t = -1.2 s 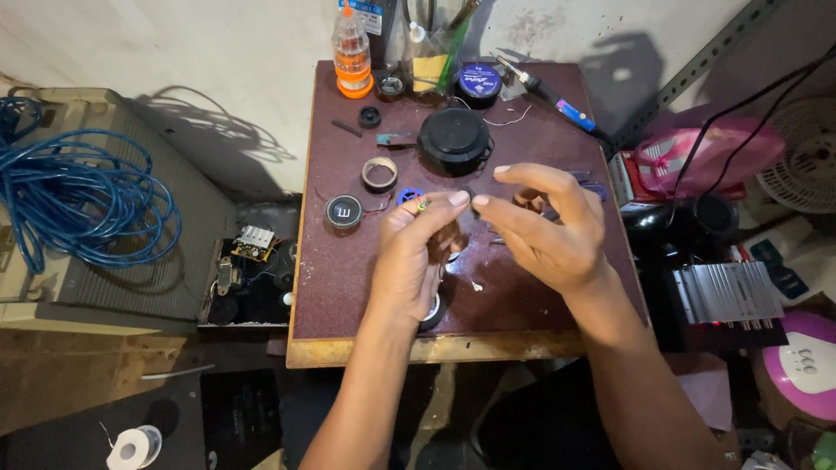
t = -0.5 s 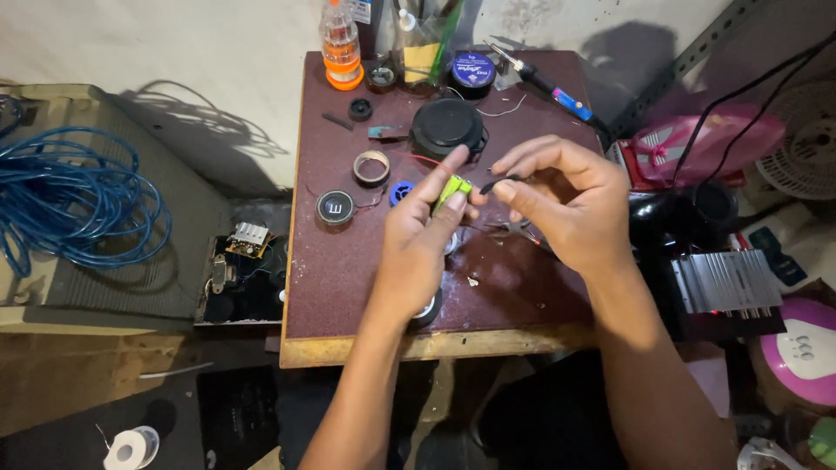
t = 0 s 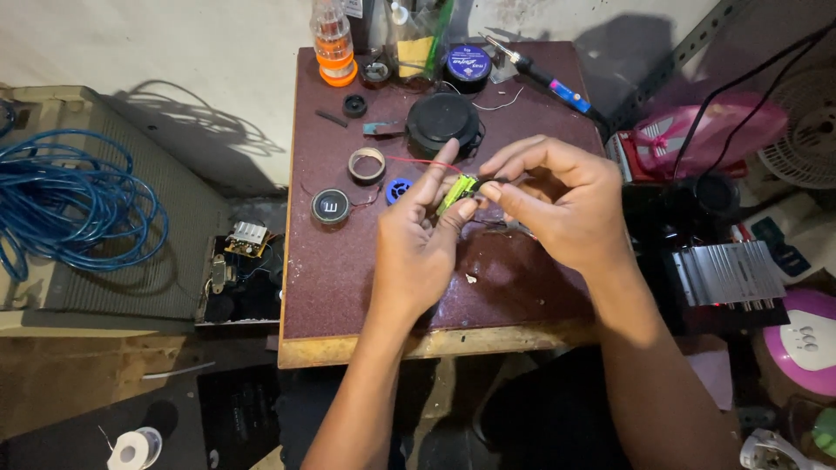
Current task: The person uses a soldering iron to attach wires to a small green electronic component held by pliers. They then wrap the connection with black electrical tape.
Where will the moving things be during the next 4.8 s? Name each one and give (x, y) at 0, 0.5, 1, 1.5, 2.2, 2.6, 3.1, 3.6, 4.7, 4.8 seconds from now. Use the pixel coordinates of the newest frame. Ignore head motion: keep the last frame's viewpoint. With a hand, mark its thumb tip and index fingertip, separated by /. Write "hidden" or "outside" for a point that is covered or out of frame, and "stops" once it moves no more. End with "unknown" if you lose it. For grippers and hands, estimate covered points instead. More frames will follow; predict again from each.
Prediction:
small green component with wires: (457, 193) (453, 195) (449, 196) (460, 196) (459, 203) (445, 200) (440, 196) (445, 194) stops
left hand: (471, 203)/(450, 141) (470, 201)/(451, 141) (464, 203)/(447, 138) (476, 204)/(396, 124) (475, 209)/(399, 121) (458, 211)/(416, 144) (447, 206)/(403, 144) (448, 210)/(404, 142) (419, 216)/(392, 126) (423, 218)/(393, 127)
right hand: (490, 185)/(502, 181) (485, 189)/(498, 183) (485, 185)/(497, 179) (495, 174)/(501, 172) (480, 184)/(481, 190) (467, 190)/(471, 192) (460, 189)/(461, 192) (464, 190)/(470, 183) (454, 200)/(461, 186) (458, 198)/(463, 189)

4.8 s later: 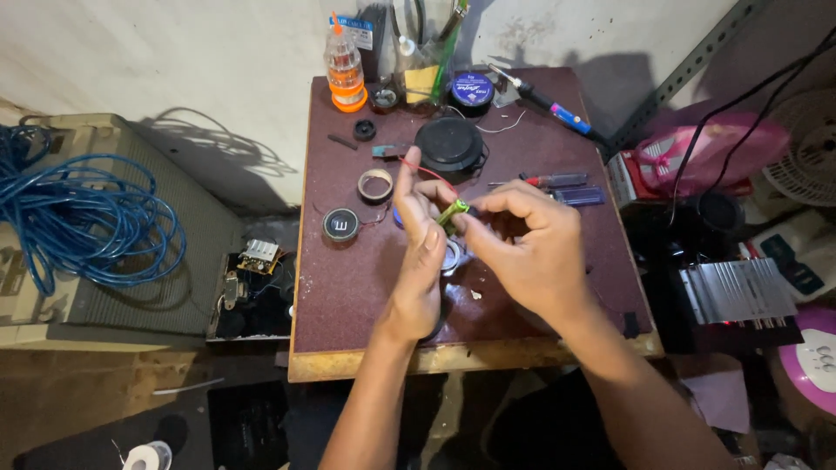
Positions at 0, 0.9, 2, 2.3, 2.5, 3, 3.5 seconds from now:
small green component with wires: (452, 213) (476, 211) (485, 255) stops
roll of black electrical tape: (429, 322) (429, 322) (453, 254) (479, 232) (492, 239) (508, 270) (528, 281)
left hand: (428, 237)/(401, 151) (489, 227)/(489, 203) (441, 235)/(442, 225) (455, 218)/(453, 210) (469, 227)/(481, 210) (484, 251)/(501, 223) (494, 271)/(506, 260)
right hand: (462, 217)/(467, 209) (492, 215)/(492, 204) (514, 192)/(508, 191) (483, 247)/(486, 223) (494, 236)/(491, 218) (511, 233)/(500, 213) (524, 246)/(513, 233)

